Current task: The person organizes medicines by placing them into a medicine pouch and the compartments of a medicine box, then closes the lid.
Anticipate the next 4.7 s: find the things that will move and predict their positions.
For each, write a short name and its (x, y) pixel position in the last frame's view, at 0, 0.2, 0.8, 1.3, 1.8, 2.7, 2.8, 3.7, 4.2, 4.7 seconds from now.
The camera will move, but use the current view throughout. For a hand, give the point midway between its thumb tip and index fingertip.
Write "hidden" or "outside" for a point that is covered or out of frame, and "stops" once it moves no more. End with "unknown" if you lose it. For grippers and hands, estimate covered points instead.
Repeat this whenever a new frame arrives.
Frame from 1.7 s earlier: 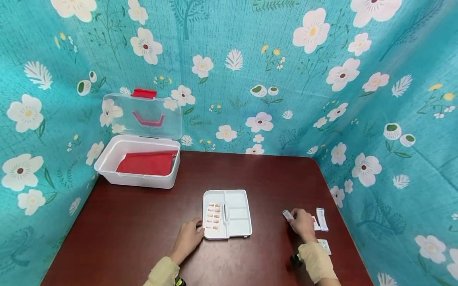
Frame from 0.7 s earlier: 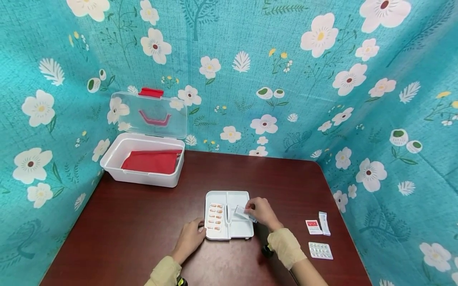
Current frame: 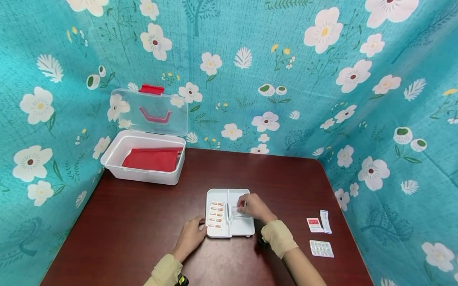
white medicine sachet: (326, 222) (326, 222) (326, 222) (326, 217) (326, 216) (258, 206) (252, 207) (236, 210) (241, 212) (241, 212)
right hand: (242, 209) (249, 203) (323, 208) (331, 221) (333, 214) (260, 200) (253, 202) (240, 209) (248, 204) (300, 203)

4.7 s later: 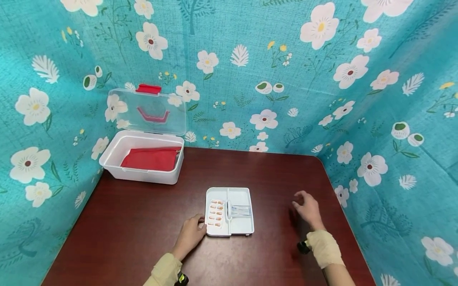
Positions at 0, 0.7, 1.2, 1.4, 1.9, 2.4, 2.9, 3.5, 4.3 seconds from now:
small red and white packet: (314, 222) (314, 221) (315, 218) (310, 214) (274, 211) (251, 216) (242, 223) stops
right hand: (299, 200) (321, 219) (322, 216) (313, 211) (278, 206) (254, 212) (245, 220) (266, 212) (330, 241)

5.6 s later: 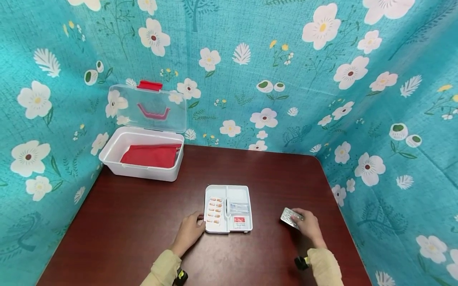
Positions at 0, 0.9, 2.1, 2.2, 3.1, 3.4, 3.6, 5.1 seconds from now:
silver blister pack of tablets: (291, 218) (244, 194) (237, 193) (237, 193) (237, 190) (236, 189) (237, 192) (237, 193)
left hand: (208, 219) (208, 219) (209, 218) (209, 218) (208, 218) (209, 217) (209, 217) (112, 156)
right hand: (296, 215) (248, 191) (245, 189) (244, 189) (245, 186) (244, 186) (244, 185) (234, 208)

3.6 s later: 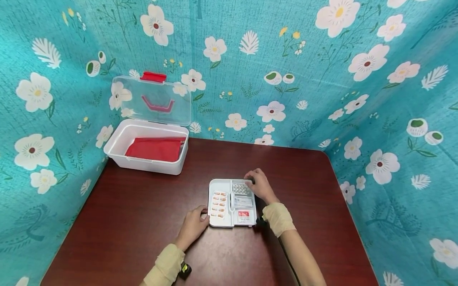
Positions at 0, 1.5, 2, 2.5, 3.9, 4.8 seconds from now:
small red and white packet: (244, 215) (244, 215) hidden hidden (287, 216) (249, 210)
silver blister pack of tablets: (242, 188) (242, 190) (242, 189) (247, 191) (286, 183) (246, 177)
white compartment tray: (232, 203) (232, 206) (232, 206) (237, 208) (275, 198) (235, 195)
first aid box with clear lid: (149, 147) (149, 150) (150, 150) hidden (200, 194) (227, 199)
left hand: (213, 213) (116, 150) (112, 152) unknown
right hand: (249, 181) (238, 205) (237, 200) (244, 206) (283, 195) (242, 191)

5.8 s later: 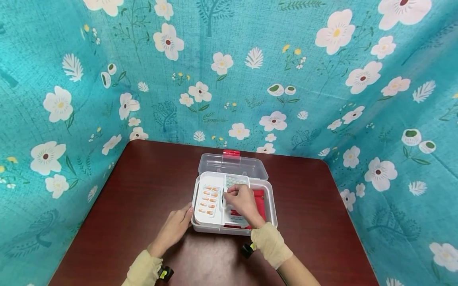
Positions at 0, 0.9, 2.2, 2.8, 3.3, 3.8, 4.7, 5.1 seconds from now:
first aid box with clear lid: (233, 203) (233, 203) (234, 203) (233, 204) (234, 204) (234, 204) (240, 204) (243, 209)
left hand: (199, 206) (196, 205) (197, 208) (197, 211) (192, 168) (206, 166) (210, 156) (207, 173)
right hand: (229, 194) (225, 193) (224, 197) (254, 187) (277, 172) (268, 174) (281, 169) (285, 184)

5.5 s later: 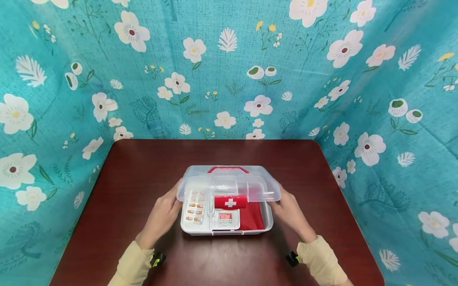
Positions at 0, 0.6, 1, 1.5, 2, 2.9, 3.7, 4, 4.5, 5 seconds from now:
white compartment tray: (211, 208) (209, 201) (207, 194) (208, 194) (205, 194) (207, 194) (209, 186) (208, 180) stops
first aid box with clear lid: (228, 201) (225, 195) (222, 188) (222, 187) (221, 188) (220, 189) (221, 181) (219, 177) stops
left hand: (188, 188) (187, 200) (185, 193) (185, 194) (184, 197) (184, 202) (186, 185) (186, 175) (192, 173) (191, 175)
right hand: (271, 189) (263, 193) (259, 185) (261, 198) (246, 209) (271, 201) (266, 185) (241, 185) (226, 189) (226, 188)

